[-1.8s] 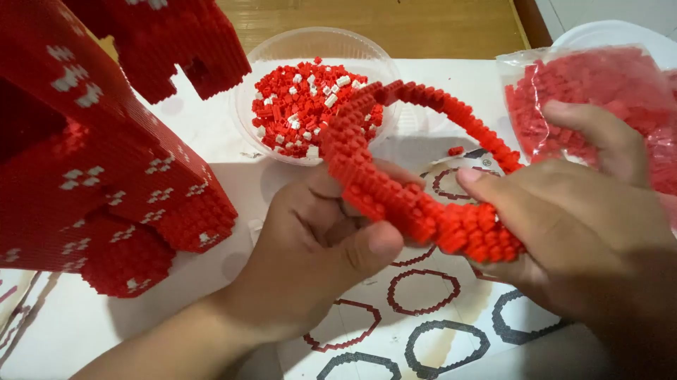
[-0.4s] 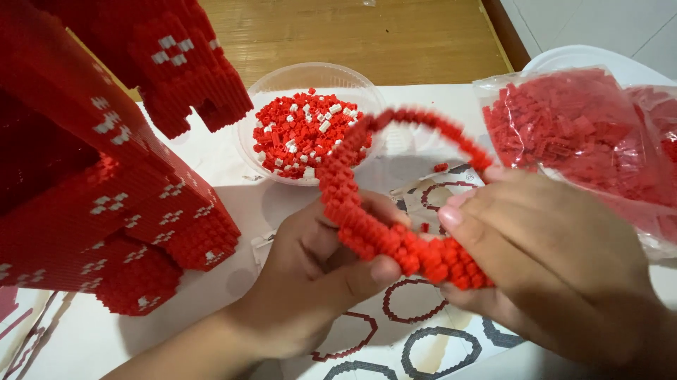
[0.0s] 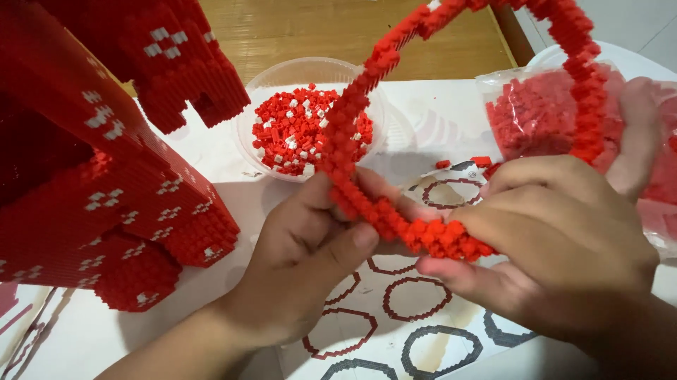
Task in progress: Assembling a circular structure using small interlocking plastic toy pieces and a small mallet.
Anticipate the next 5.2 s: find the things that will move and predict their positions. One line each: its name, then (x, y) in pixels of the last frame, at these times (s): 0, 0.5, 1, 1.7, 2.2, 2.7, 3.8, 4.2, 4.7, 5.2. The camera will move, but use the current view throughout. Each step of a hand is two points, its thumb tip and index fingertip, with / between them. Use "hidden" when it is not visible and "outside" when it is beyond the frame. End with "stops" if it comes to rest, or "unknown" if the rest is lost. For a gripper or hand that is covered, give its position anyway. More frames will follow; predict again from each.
red ring of interlocking bricks: (460, 121) (431, 108) (408, 97) (422, 116) (416, 116) (419, 117) (426, 121) (425, 105) (425, 108) (425, 113)
left hand: (369, 231)/(387, 192) (378, 216)/(355, 176) (360, 195)/(343, 165) (371, 208)/(358, 184) (374, 212)/(358, 180) (371, 212)/(356, 182) (375, 212)/(364, 186) (377, 200)/(363, 175) (381, 204)/(364, 177) (381, 209)/(365, 180)
right hand: (414, 258)/(454, 231) (395, 269)/(420, 190) (442, 241)/(441, 250) (440, 218)/(419, 224) (419, 226)/(414, 215) (433, 235)/(424, 222) (439, 234)/(434, 230) (426, 208)/(430, 218) (420, 212)/(432, 220) (424, 214)/(430, 227)

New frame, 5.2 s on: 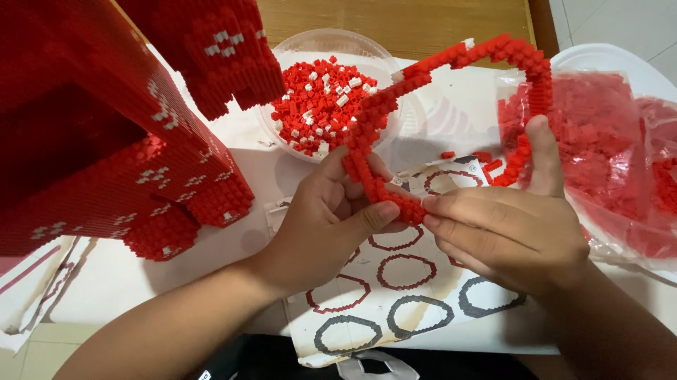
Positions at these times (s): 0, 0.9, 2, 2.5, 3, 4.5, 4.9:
red ring of interlocking bricks: (449, 129) (451, 129) (464, 131) (476, 158) (474, 149) (444, 135) (422, 128)
left hand: (395, 208)/(383, 178) (396, 207)/(385, 179) (406, 214)/(400, 191) (408, 222)/(410, 196) (408, 219)/(398, 204) (391, 203)/(378, 162) (389, 190)/(367, 154)
right hand: (429, 216)/(432, 228) (431, 221)/(434, 218) (419, 220)/(415, 174) (413, 227)/(402, 206) (417, 226)/(410, 204) (432, 183)/(420, 193) (398, 232)/(424, 183)

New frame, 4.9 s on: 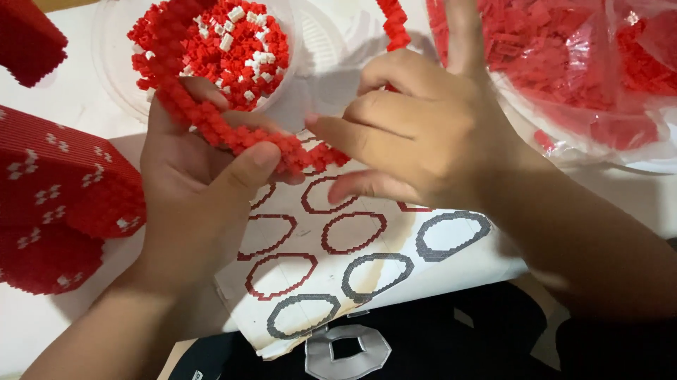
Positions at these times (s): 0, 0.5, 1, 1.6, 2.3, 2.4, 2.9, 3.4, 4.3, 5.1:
red ring of interlocking bricks: (286, 47) (303, 43) (310, 36) (312, 41) (301, 50) (301, 50) (301, 48) (299, 53) (299, 61) (295, 55)
left hand: (271, 144)/(225, 103) (290, 151)/(247, 115) (282, 136)/(251, 103) (283, 131)/(257, 96) (294, 150)/(245, 113) (293, 149)/(247, 111) (270, 138)/(245, 109) (283, 146)/(244, 112) (262, 141)/(251, 118) (254, 125)/(246, 103)
right hand: (308, 191)/(318, 123) (317, 150)/(340, 143) (315, 146)/(349, 137) (316, 151)/(343, 135) (320, 126)/(343, 140) (312, 140)/(346, 145) (310, 148)/(336, 145) (307, 143)/(336, 146) (310, 141)/(338, 145) (325, 121)/(338, 126)

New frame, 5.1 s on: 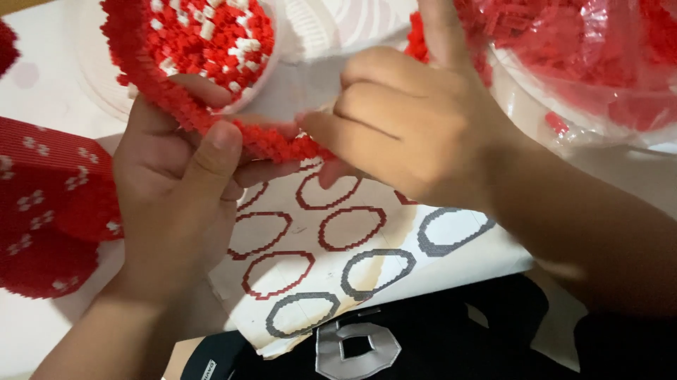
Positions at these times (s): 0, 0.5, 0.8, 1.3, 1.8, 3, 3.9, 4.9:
red ring of interlocking bricks: (270, 42) outside outside outside outside outside outside (283, 5)
small red brick: hidden hidden (416, 71) (424, 56) (419, 73) hidden hidden hidden
left hand: (229, 123)/(222, 98) (181, 98)/(178, 71) (191, 94)/(188, 73) (198, 96)/(196, 76) (205, 102)/(201, 80) (239, 131)/(241, 103) (250, 144)/(247, 114) (260, 147)/(255, 121)
right hand: (309, 114)/(323, 119) (412, 31)/(412, 34) (401, 123)/(462, 110) (445, 44)/(453, 61) (428, 81)/(434, 79) (326, 124)/(312, 146) (315, 130)/(297, 148) (308, 134)/(299, 148)

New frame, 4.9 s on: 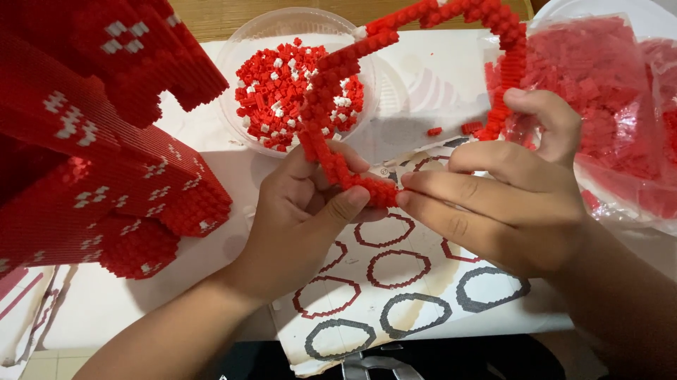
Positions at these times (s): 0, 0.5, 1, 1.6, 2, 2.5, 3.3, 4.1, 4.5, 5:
red ring of interlocking bricks: (413, 100) (412, 101) (439, 98) (462, 118) (466, 124) (449, 109) (414, 132) (430, 121) (433, 117) (431, 92)
left hand: (364, 192)/(361, 170) (366, 194)/(359, 173) (375, 201)/(375, 173) (385, 211)/(380, 211) (390, 217)/(398, 201) (389, 207)/(391, 183) (355, 184)/(361, 165) (363, 192)/(365, 171) (364, 191)/(367, 172) (357, 189)/(355, 170)
right hand: (411, 192)/(400, 200) (409, 191)/(401, 202) (401, 219)/(394, 167) (397, 217)/(384, 187) (398, 209)/(393, 212) (403, 199)/(386, 179) (418, 172)/(415, 160) (409, 179)/(416, 188) (419, 195)/(401, 209) (393, 174)/(411, 185)

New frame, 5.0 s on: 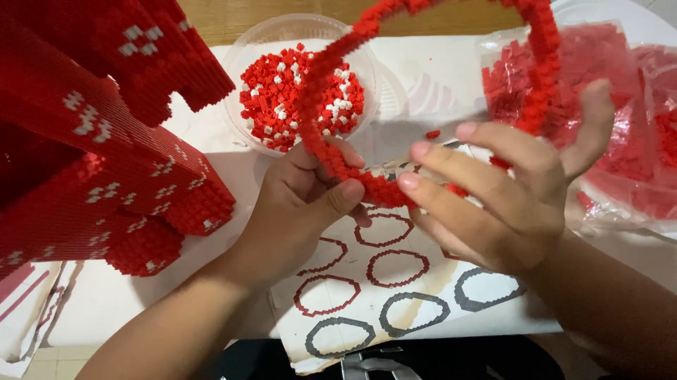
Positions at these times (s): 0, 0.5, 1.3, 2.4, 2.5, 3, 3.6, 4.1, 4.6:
red ring of interlocking bricks: (428, 93) (416, 82) (417, 64) (411, 68) (409, 69) (407, 79) (414, 87) (422, 117) (411, 203)
left hand: (358, 185)/(356, 168) (346, 170)/(345, 154) (342, 158)/(338, 108) (339, 159)/(337, 115) (324, 155)/(340, 123) (347, 161)/(338, 127) (312, 144)/(328, 114) (320, 153)/(330, 145) (252, 150)/(299, 205)
right hand: (393, 172)/(409, 182) (502, 109)/(473, 74) (557, 92)/(444, 97) (487, 111)/(456, 115) (485, 110)/(454, 114) (486, 112)/(454, 121) (490, 119)/(461, 126) (554, 66)/(508, 88) (625, 130)/(482, 192)

